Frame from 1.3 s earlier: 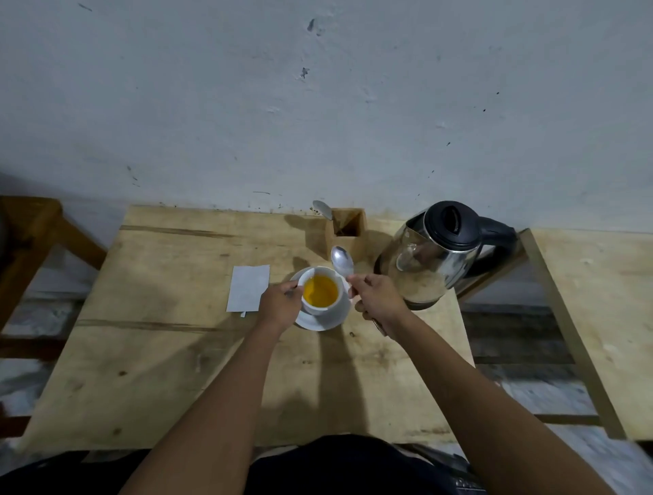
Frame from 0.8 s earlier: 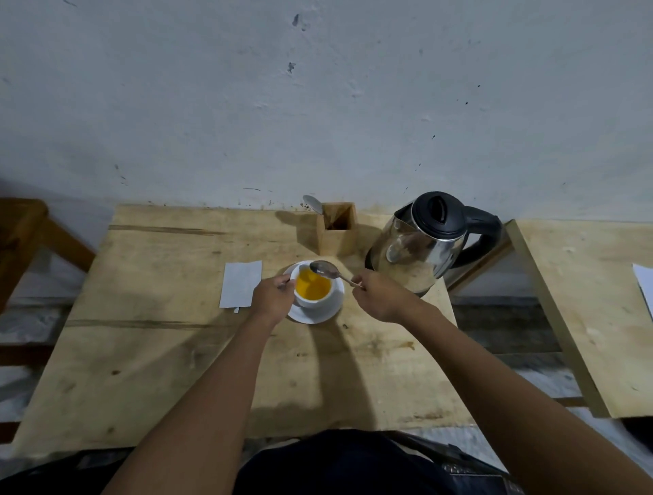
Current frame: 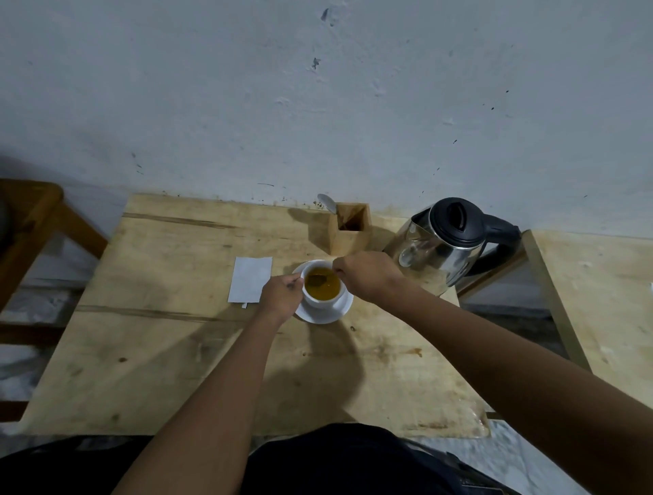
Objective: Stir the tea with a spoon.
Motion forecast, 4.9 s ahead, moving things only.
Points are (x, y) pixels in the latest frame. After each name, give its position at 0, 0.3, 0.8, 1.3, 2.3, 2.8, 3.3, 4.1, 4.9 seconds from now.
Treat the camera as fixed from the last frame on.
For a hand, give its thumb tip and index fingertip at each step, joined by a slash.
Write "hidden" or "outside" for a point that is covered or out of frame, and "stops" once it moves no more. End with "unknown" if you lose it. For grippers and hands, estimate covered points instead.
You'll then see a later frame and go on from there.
metal spoon: (330, 276) (337, 283) (329, 273) (327, 285) (323, 279) (336, 279) (341, 282) (351, 286) (352, 287)
right hand: (342, 266)/(338, 270) (348, 266)/(353, 274) (343, 260)/(343, 267) (337, 271)/(344, 276) (330, 266)/(332, 269) (348, 263)/(347, 263) (352, 276)/(349, 279) (373, 306)/(370, 297) (371, 300)/(365, 304)

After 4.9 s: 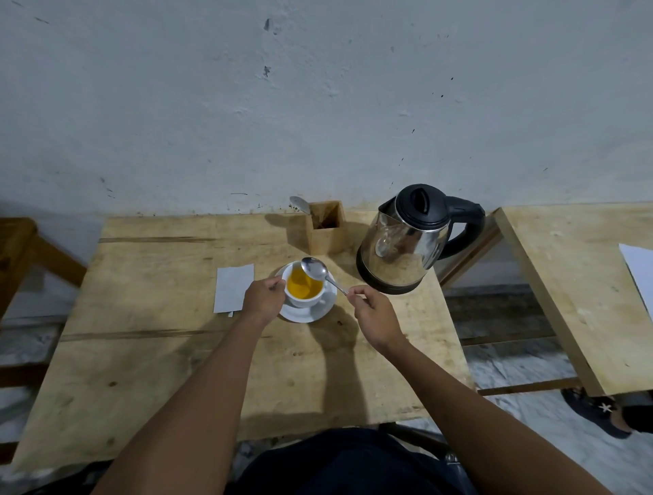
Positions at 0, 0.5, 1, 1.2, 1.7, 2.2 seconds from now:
metal spoon: (332, 282) (356, 281) (352, 291) stops
right hand: (351, 292)/(346, 297) (375, 297)/(361, 296) (361, 307)/(362, 311) (358, 306)/(360, 310) (357, 308)/(353, 317) (357, 305)/(359, 314)

